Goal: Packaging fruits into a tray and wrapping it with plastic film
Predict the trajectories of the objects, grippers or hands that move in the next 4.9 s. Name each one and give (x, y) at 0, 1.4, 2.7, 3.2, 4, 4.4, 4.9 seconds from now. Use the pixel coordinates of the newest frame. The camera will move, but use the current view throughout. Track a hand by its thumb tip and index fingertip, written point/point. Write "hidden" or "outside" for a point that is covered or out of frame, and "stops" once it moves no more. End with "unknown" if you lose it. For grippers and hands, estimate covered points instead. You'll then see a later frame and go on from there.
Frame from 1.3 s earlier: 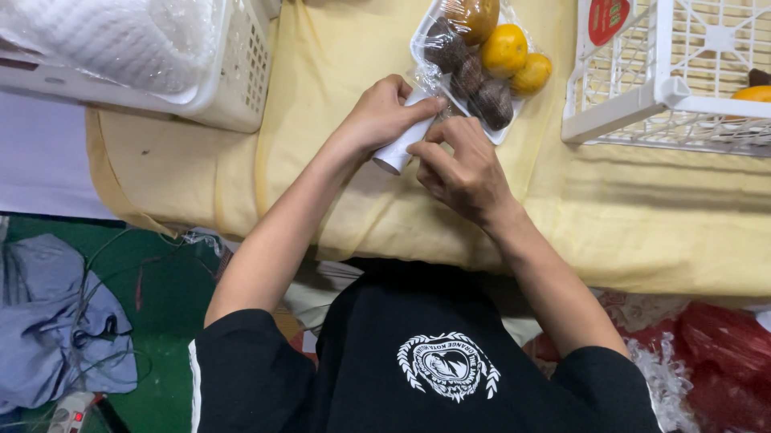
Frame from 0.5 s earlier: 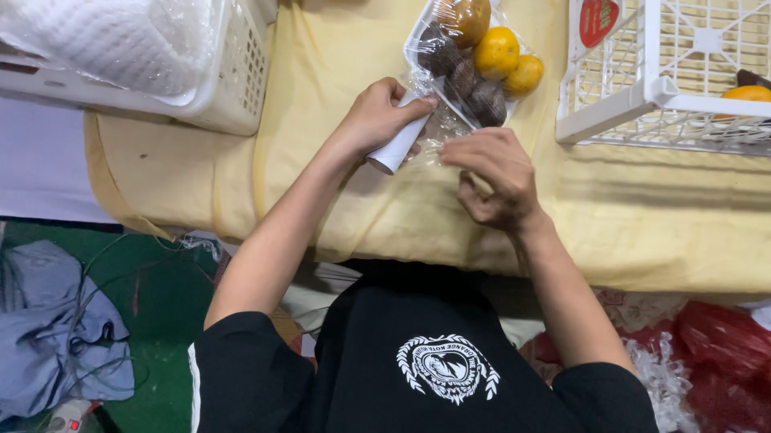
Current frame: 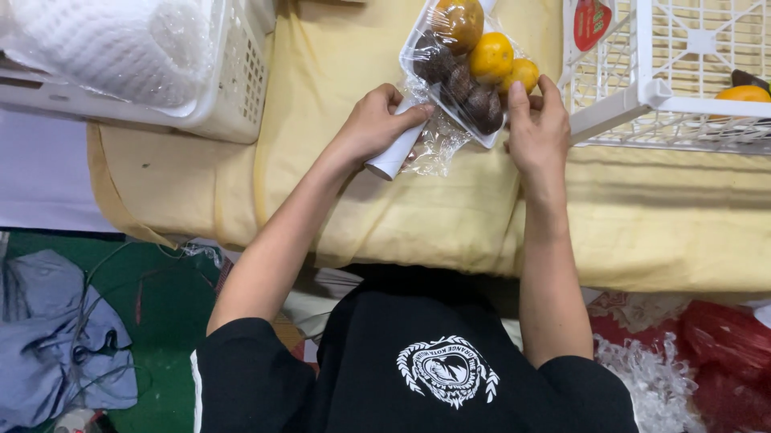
white foam tray of oranges and dark fruit: (467, 70) (494, 109) (512, 111) (504, 103) (428, 88) (400, 78) (360, 87)
roll of plastic cling film: (410, 123) (408, 95) (387, 92) (356, 89) (385, 93) (374, 78) (365, 80)
left hand: (433, 108)/(405, 109) (384, 133)/(407, 136) (406, 79)/(413, 78) (364, 49)/(371, 55) (401, 26)/(381, 39) (384, 31)/(359, 58) (361, 40)/(348, 57)
right hand: (517, 86)/(538, 75) (587, 78)/(546, 53) (598, 87)/(570, 68) (577, 86)/(565, 79) (455, 58)/(455, 67) (400, 47)/(428, 37) (378, 35)/(373, 36)

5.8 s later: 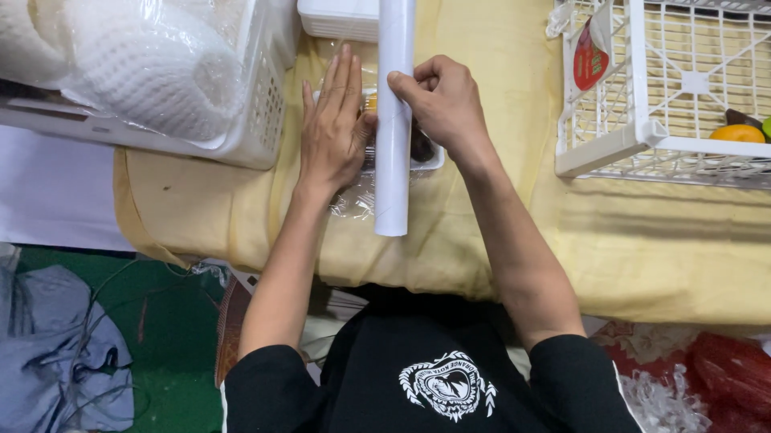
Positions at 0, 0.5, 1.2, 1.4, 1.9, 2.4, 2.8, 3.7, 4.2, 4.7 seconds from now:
roll of plastic cling film: (395, 106) (429, 116) (509, 113) (512, 116) (509, 117) (510, 115) (507, 115) (529, 114) stops
left hand: (377, 115)/(359, 59) (373, 109)/(365, 63) (377, 111)/(373, 73) (378, 113)/(375, 75) (379, 116)/(373, 74) (491, 137)/(490, 75) (492, 137)/(488, 86) (488, 136)/(487, 84) (488, 133)/(485, 83) (489, 133)/(498, 82)
right hand: (393, 78)/(409, 89) (411, 78)/(428, 96) (487, 72)/(517, 30) (502, 78)/(524, 32) (505, 92)/(509, 46) (501, 96)/(502, 56) (510, 97)/(503, 103) (525, 111)/(501, 102) (520, 110)/(516, 119) (521, 109)/(496, 98)

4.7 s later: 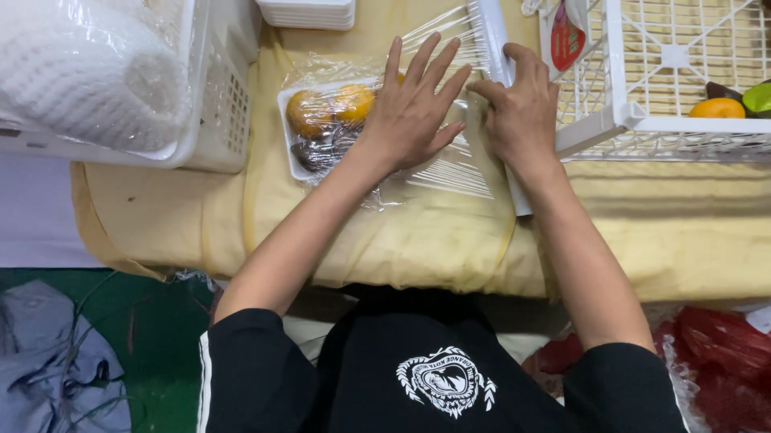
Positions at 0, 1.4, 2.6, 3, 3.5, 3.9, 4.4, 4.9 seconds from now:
roll of plastic cling film: (506, 103) (507, 84) (506, 76) (506, 77) (517, 106) (521, 128) (532, 136) (532, 136)
left hand: (465, 125)/(471, 72) (475, 170)/(476, 166) (476, 40)/(486, 32) (481, 60)/(481, 45) (440, 39)/(448, 35) (435, 8)/(436, 7) (482, 3)/(473, 7) (487, 8)/(472, 8)
right hand: (497, 98)/(471, 88) (492, 73)/(480, 64) (498, 73)/(477, 51) (492, 73)/(485, 58) (510, 107)/(503, 63) (513, 128)/(514, 83) (454, 97)/(474, 64) (469, 128)/(464, 139)

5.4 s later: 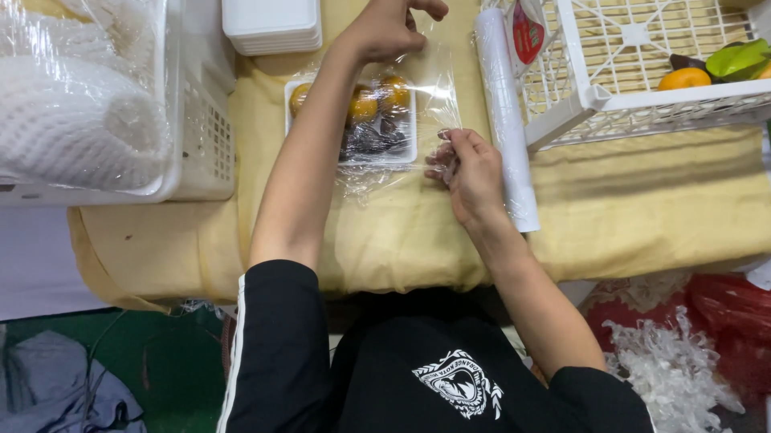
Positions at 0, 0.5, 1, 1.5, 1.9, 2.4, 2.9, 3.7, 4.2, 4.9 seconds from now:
white foam tray of oranges and dark fruit: (354, 121) (354, 121) (354, 121) (339, 110) (336, 106) (328, 106) (333, 108) (335, 125) stops
left hand: (419, 44)/(444, 14) (426, 80)/(426, 28) (426, 61)/(416, 56) (392, 29)/(378, 25) (381, 22)/(372, 16) (370, 18)/(367, 31) (374, 17)/(366, 10) (379, 69)/(388, 89) (359, 81)/(376, 82) (356, 45)/(348, 50)
right hand: (453, 132)/(444, 136) (435, 135)/(424, 142) (423, 140)/(419, 140) (413, 127)/(409, 143) (395, 126)/(397, 130) (408, 119)/(412, 99) (351, 105)/(376, 67) (361, 129)/(392, 65) (359, 137)/(363, 96) (370, 133)/(378, 102)

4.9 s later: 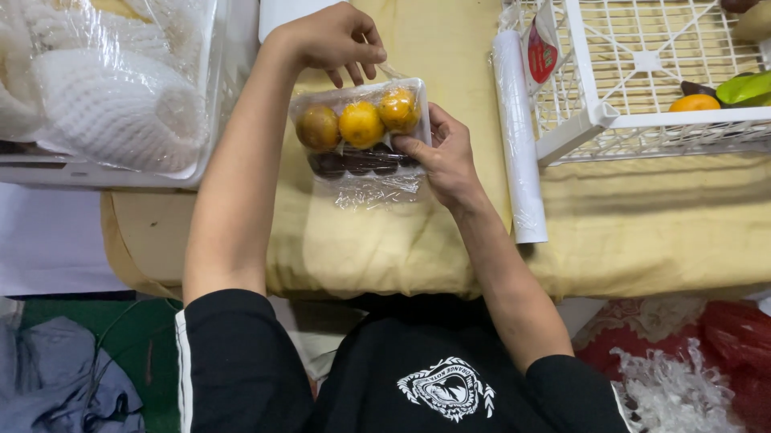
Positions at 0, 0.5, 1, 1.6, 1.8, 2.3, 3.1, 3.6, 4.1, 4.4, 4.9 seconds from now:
white foam tray of oranges and dark fruit: (361, 132) (366, 135) (368, 138) (369, 140) (367, 143) (370, 147) (379, 121) (375, 133) (372, 133) (372, 127) (374, 135)
left hand: (383, 59)/(375, 64) (401, 59)/(398, 70) (347, 101)/(355, 96) (344, 96)/(337, 92) (342, 90)/(334, 91) (356, 103)/(350, 107) (366, 82)/(361, 85) (365, 106)/(366, 102) (367, 105)/(373, 95) (324, 68)/(329, 94) (341, 108)/(337, 116)
right hand: (391, 140)/(400, 112) (389, 145)/(412, 68) (395, 156)/(395, 111) (401, 120)/(397, 98) (395, 131)/(397, 90) (414, 117)/(396, 108) (432, 74)/(450, 59) (424, 97)/(424, 73) (422, 100)/(398, 90) (423, 96)/(399, 87) (427, 98)/(397, 93)

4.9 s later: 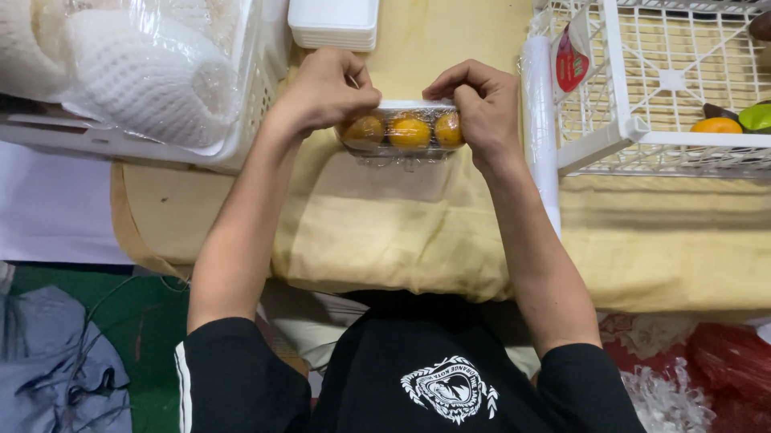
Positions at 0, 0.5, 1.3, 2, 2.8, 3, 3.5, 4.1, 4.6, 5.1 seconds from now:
white foam tray of oranges and dark fruit: (402, 130) (402, 123) (394, 118) (437, 67) (437, 86) (439, 100) (435, 110) (436, 98) (431, 101) (429, 102)
left hand: (372, 100)/(367, 107) (373, 94)/(386, 89) (366, 68)/(390, 81) (364, 72)/(364, 60) (424, 49)/(410, 63) (442, 62)/(424, 78) (456, 57)/(430, 53) (455, 79)/(421, 62) (428, 49)/(412, 53) (429, 64)/(419, 70)
right hand: (460, 97)/(431, 89) (457, 88)/(437, 101) (385, 137)/(417, 97) (441, 67)/(455, 55) (473, 85)/(527, 30) (469, 68)/(473, 56) (486, 44)/(488, 51) (497, 48)/(498, 55) (493, 39)/(493, 50) (476, 62)/(471, 47)

